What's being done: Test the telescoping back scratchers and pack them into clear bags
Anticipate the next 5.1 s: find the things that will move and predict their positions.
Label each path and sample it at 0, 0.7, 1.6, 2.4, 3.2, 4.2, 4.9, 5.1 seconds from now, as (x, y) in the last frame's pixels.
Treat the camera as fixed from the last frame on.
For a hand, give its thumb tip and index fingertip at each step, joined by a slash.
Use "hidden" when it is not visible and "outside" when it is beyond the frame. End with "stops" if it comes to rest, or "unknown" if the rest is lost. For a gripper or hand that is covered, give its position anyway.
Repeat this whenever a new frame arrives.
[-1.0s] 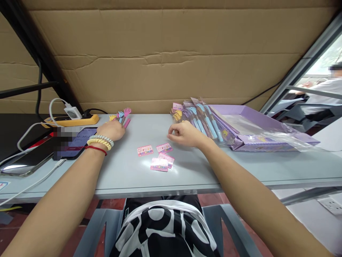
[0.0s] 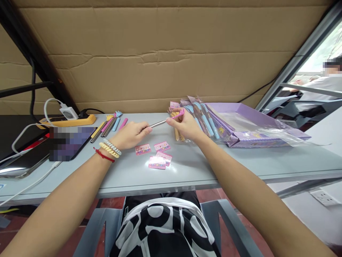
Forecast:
pink telescoping back scratcher: (165, 121) (164, 127) (177, 105) (172, 107) (171, 105) (179, 121) (185, 117) (184, 118)
left hand: (151, 129)/(147, 135) (159, 130)/(157, 131) (102, 108)/(99, 112) (95, 108)/(91, 106) (112, 113)/(107, 113) (161, 130)/(160, 131) (127, 122)/(121, 123) (126, 125)/(121, 126)
right hand: (165, 120)/(173, 119) (161, 128)/(173, 125) (258, 88)/(260, 102) (251, 100)/(253, 97) (212, 93)/(210, 95) (175, 122)/(173, 119) (179, 106)/(171, 118) (177, 108)/(171, 119)

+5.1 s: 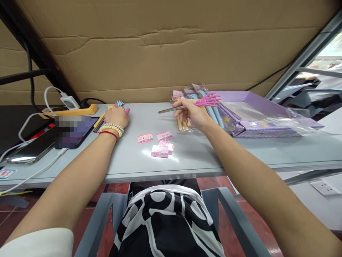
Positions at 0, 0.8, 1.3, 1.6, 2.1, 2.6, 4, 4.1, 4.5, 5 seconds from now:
pink telescoping back scratcher: (188, 106) (188, 105) (186, 107) (187, 105) (185, 106) (183, 108) (174, 112) (173, 112) (173, 115) (170, 115)
pink handle sleeve: (127, 111) (146, 113) (149, 115) (148, 113) (148, 115) (148, 118) (142, 115) (142, 116) stops
left hand: (127, 115)/(122, 116) (140, 115)/(143, 114) (141, 117)/(146, 116) (143, 116)/(145, 117) (151, 116)/(142, 122) (155, 119)/(152, 121) (147, 117)/(146, 120) (147, 117)/(146, 121) (149, 121)/(147, 126) (151, 118)/(145, 123)
right hand: (181, 94)/(174, 107) (179, 98)/(173, 108) (187, 90)/(172, 109) (189, 88)/(174, 105) (190, 91)/(178, 106) (187, 93)/(175, 108) (186, 104)/(192, 110) (185, 105)/(195, 112) (187, 107)/(196, 112) (179, 107)/(191, 114)

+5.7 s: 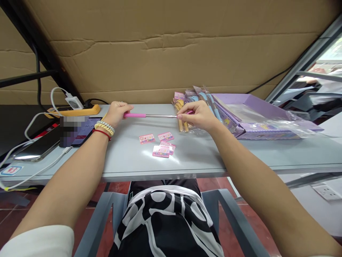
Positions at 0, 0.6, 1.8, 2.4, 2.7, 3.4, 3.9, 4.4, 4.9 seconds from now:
pink telescoping back scratcher: (167, 116) (168, 121) (171, 124) (165, 122) stops
pink handle sleeve: (135, 115) (145, 120) hidden (150, 122) stops
left hand: (134, 108)/(127, 115) (147, 118)/(143, 120) (165, 128)/(167, 126) (159, 124)/(144, 129) (159, 126)/(146, 130) (158, 126)/(148, 129) (154, 125)/(147, 129) stops
right hand: (177, 118)/(180, 119) (168, 124)/(178, 127) (171, 120)/(180, 124) (170, 124)/(178, 127) stops

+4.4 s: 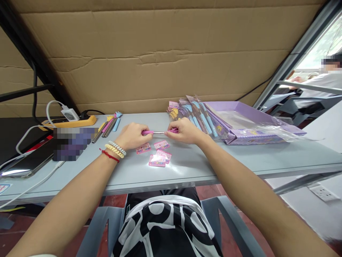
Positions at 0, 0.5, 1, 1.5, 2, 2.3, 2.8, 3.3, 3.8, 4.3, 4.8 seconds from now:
right hand: (166, 133)/(172, 136) (167, 133)/(171, 136) (167, 133)/(171, 136) (167, 133)/(171, 136) (166, 133)/(171, 136) (166, 133)/(171, 137) (166, 134)/(171, 137) (164, 132)/(172, 136) (171, 121)/(182, 128) (174, 117)/(183, 126) (177, 115)/(185, 123)

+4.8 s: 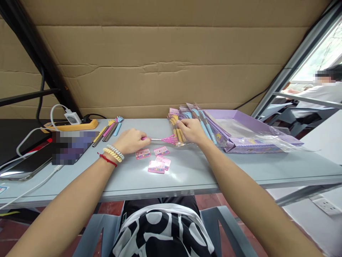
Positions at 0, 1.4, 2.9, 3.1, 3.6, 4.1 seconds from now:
right hand: (177, 121)/(185, 130) (172, 142)/(173, 138) (171, 135)/(172, 138) (175, 130)/(175, 134) (218, 115)/(220, 115) (235, 134)/(247, 127)

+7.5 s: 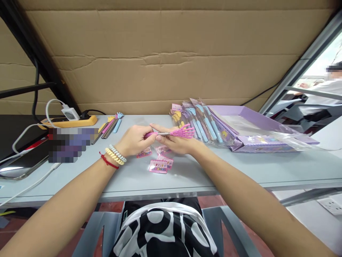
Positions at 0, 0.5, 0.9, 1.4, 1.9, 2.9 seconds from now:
pink telescoping back scratcher: (168, 133) (189, 104) (171, 128) (170, 134) (171, 125) (185, 111)
pink handle sleeve: (151, 134) (180, 131) (178, 135) (177, 138) (177, 131) (189, 135)
clear plastic bag: (157, 146) (157, 146) (155, 140) (155, 143) (153, 135) (160, 134)
left hand: (155, 135)/(146, 141) (151, 131)/(147, 131) (147, 141)/(149, 139) (147, 142)/(148, 142) (148, 140)/(151, 133) (145, 139)/(147, 130)
right hand: (156, 138)/(149, 125) (179, 105)/(177, 119) (168, 136)/(177, 138) (174, 153)/(179, 146) (177, 139)/(178, 135) (178, 128)/(187, 122)

